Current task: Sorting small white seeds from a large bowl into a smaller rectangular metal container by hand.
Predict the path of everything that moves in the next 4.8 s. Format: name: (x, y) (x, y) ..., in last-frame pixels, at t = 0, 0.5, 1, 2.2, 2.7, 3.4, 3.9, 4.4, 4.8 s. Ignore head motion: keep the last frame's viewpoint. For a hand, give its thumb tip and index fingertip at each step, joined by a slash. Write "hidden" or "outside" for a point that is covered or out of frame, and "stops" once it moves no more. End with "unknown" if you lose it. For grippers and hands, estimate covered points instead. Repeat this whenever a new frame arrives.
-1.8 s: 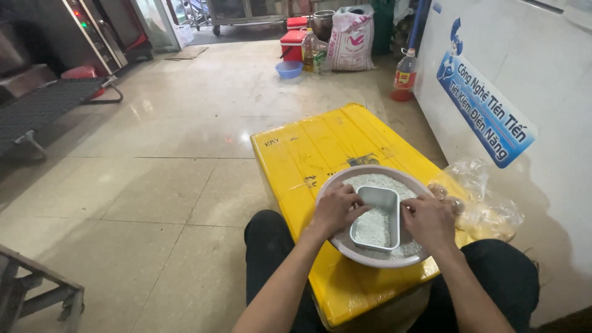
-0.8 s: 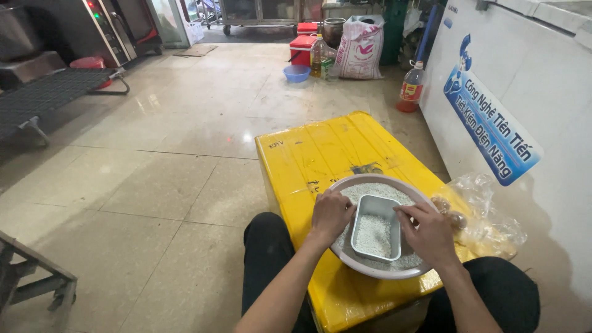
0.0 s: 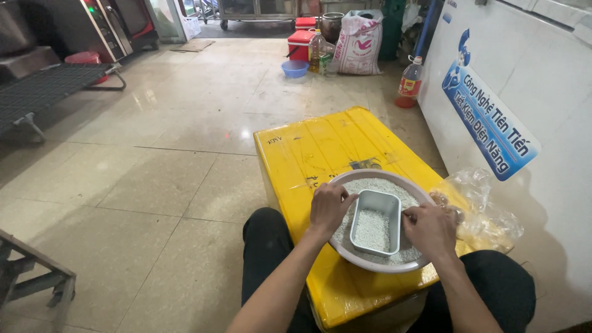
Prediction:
left hand: (357, 196)/(347, 201) (359, 198)/(355, 200) (354, 202)/(348, 204) (354, 203)/(349, 206) (353, 205)/(349, 208) (354, 197)/(347, 201) (367, 201)/(356, 205) (362, 200)/(359, 195) (355, 205)/(349, 207)
right hand: (403, 217)/(404, 215) (405, 211)/(408, 213) (398, 210)/(395, 206) (407, 211)/(409, 213) (405, 211)/(407, 212) (394, 214)/(399, 213) (404, 207)/(403, 208) (404, 219)/(404, 215) (406, 208)/(412, 212)

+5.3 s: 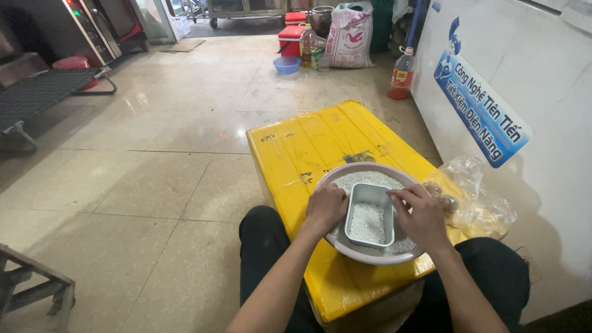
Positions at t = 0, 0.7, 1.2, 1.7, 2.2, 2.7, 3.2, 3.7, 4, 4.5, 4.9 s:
left hand: (346, 199)/(342, 200) (357, 199)/(353, 199) (346, 196)/(343, 198) (347, 192)/(345, 191) (353, 195)/(351, 195) (343, 197)/(339, 198) (348, 191)/(343, 192) (361, 201)/(356, 200) (360, 198)/(358, 199) (346, 198)/(341, 199) (348, 192)/(343, 194)
right hand: (390, 198)/(389, 194) (397, 211)/(397, 209) (403, 199)/(404, 201) (387, 206)/(387, 203) (400, 204)/(402, 205) (401, 200)/(404, 200) (392, 201)/(390, 198) (402, 206)/(403, 206) (402, 207)/(402, 206) (392, 202)/(393, 200) (399, 199)/(398, 197)

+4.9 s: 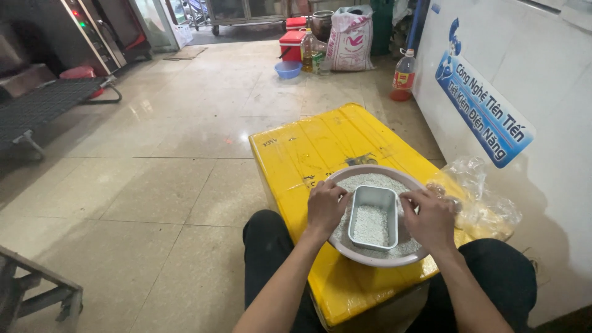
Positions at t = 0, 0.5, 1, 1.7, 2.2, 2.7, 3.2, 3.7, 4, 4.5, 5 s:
left hand: (350, 194)/(345, 196) (361, 203)/(359, 204) (345, 199)/(338, 203) (351, 195)/(346, 197) (350, 195)/(347, 195) (345, 199)/(340, 200) (350, 194)/(344, 195) (348, 196)/(346, 199) (347, 202)/(341, 205) (352, 195)/(348, 196) (359, 203)/(357, 203)
right hand: (401, 201)/(400, 199) (403, 210)/(404, 211) (397, 197)/(403, 196) (400, 207)/(403, 207) (399, 209)/(403, 211) (390, 205)/(390, 202) (400, 203)/(403, 202) (403, 211)/(403, 210) (399, 204)/(408, 207) (394, 203)/(394, 203) (400, 213)/(400, 211)

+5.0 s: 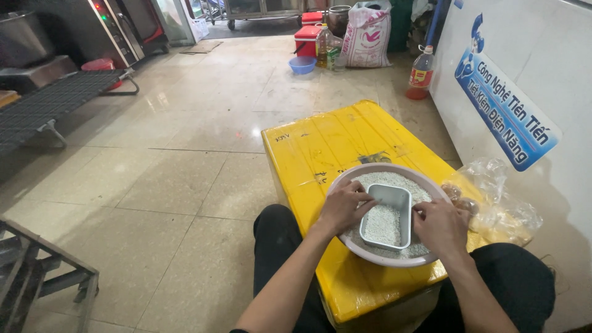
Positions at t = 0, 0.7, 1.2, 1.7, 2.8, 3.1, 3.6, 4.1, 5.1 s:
left hand: (373, 200)/(371, 200) (360, 198)/(355, 199) (366, 192)/(359, 194) (372, 196)/(370, 196) (365, 193)/(361, 194) (372, 201)/(371, 200) (360, 200)/(354, 201) (358, 196)/(354, 197) (376, 204)/(373, 202)
right hand: (415, 212)/(415, 210) (422, 200)/(425, 204) (411, 202)/(411, 200) (414, 211)/(415, 211) (411, 201)/(410, 198) (415, 211)/(416, 208) (416, 206)/(419, 207) (404, 205)/(408, 205) (418, 203)/(419, 202)

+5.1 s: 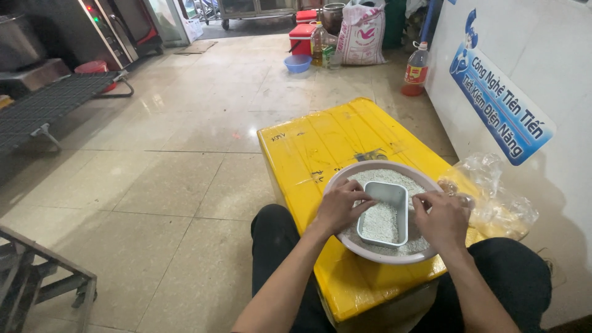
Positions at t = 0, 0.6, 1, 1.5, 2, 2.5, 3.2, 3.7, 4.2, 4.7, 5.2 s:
left hand: (373, 202)/(370, 200) (358, 200)/(351, 201) (357, 196)/(352, 197) (363, 191)/(359, 193) (371, 203)/(369, 201) (354, 198)/(349, 199) (371, 199)/(364, 200) (357, 192)/(353, 195) (357, 198)/(352, 201) (356, 191)/(350, 195) (367, 197)/(365, 198)
right hand: (415, 200)/(416, 199) (412, 207)/(414, 206) (412, 203)/(421, 204) (405, 199)/(405, 199) (412, 212)/(409, 208) (416, 199)/(417, 200) (414, 202)/(416, 201) (410, 212)/(411, 210) (407, 198)/(411, 199) (415, 202)/(419, 202) (411, 210)/(413, 210)

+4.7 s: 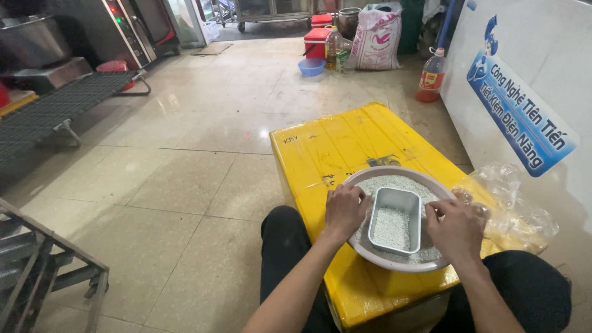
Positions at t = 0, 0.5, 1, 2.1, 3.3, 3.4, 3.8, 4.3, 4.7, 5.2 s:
left hand: (367, 196)/(361, 199) (378, 202)/(377, 203) (369, 203)/(362, 207) (370, 198)/(367, 201) (382, 206)/(378, 208) (381, 205)/(378, 207) (370, 202)/(361, 207) (367, 196)/(364, 196) (378, 204)/(376, 203) (367, 202)/(360, 205)
right hand: (427, 209)/(431, 208) (424, 217)/(425, 216) (413, 209)/(418, 208) (426, 211)/(428, 212) (424, 217)/(426, 217) (425, 218)/(426, 217) (428, 210)/(435, 212) (415, 206)/(416, 205) (426, 214)/(426, 213) (426, 207)/(431, 207)

